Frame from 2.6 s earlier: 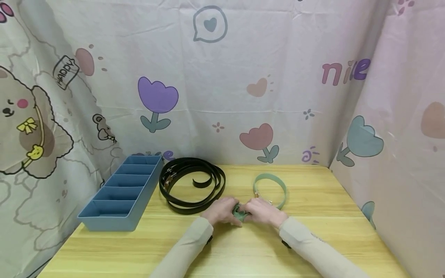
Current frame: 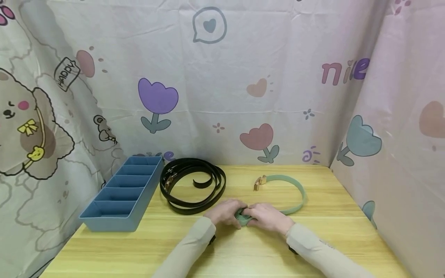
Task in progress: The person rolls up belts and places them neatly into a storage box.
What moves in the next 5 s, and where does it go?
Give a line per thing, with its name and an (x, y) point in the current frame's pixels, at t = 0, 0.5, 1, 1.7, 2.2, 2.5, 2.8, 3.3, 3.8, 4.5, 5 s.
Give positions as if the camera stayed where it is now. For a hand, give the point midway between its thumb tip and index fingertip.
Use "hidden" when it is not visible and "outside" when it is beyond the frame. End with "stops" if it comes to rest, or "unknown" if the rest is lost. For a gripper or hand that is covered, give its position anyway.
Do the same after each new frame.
left hand: (240, 224) (239, 223) (239, 221) (239, 222) (239, 217) (240, 211) (239, 215) (240, 218) (237, 222) stops
right hand: (242, 224) (240, 222) (239, 221) (240, 223) (238, 219) (238, 215) (239, 216) (239, 218) (237, 221) stops

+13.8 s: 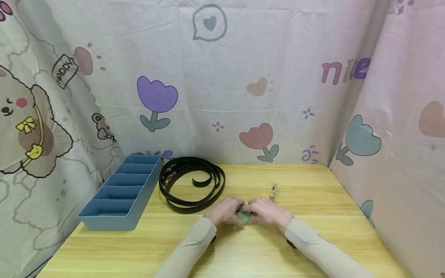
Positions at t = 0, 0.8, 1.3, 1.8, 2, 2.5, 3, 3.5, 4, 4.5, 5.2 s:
left hand: (240, 222) (238, 222) (240, 219) (240, 212) (240, 212) (239, 217) stops
right hand: (241, 222) (239, 219) (239, 218) (238, 218) (238, 218) (238, 217) (239, 218) (240, 214) (239, 216) (243, 210) (237, 219)

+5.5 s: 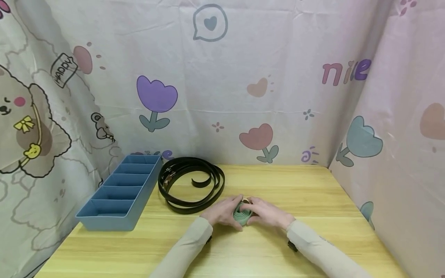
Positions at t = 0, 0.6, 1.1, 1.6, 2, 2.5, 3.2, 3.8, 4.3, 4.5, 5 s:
mint green belt with gold buckle: (242, 213) (239, 207) (237, 210) (234, 211) (234, 203) (228, 192) (191, 173) (158, 165) (141, 170) (138, 173) (137, 175)
left hand: (240, 214) (240, 200) (235, 203) (233, 205) (235, 201) (229, 193) (191, 175) (155, 163) (136, 166) (134, 169) (134, 174)
right hand: (238, 220) (239, 216) (237, 217) (236, 218) (235, 212) (233, 199) (265, 184) (272, 180) (261, 188) (259, 191) (257, 194)

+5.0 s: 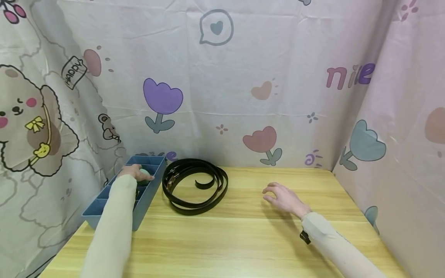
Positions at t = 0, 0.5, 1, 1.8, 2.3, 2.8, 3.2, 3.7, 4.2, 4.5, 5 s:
black leather belt: (195, 185) (195, 185) (195, 185) (195, 185) (195, 185) (195, 185) (196, 183) (194, 179) (209, 174) (228, 185) (249, 205)
left hand: (139, 174) (131, 176) (139, 172) (189, 184) (169, 173) (164, 177) (164, 177) (162, 171) (181, 168) (203, 178) (234, 197)
right hand: (260, 196) (260, 199) (260, 199) (237, 207) (217, 193) (210, 191) (209, 189) (210, 186) (231, 181) (245, 198) (253, 231)

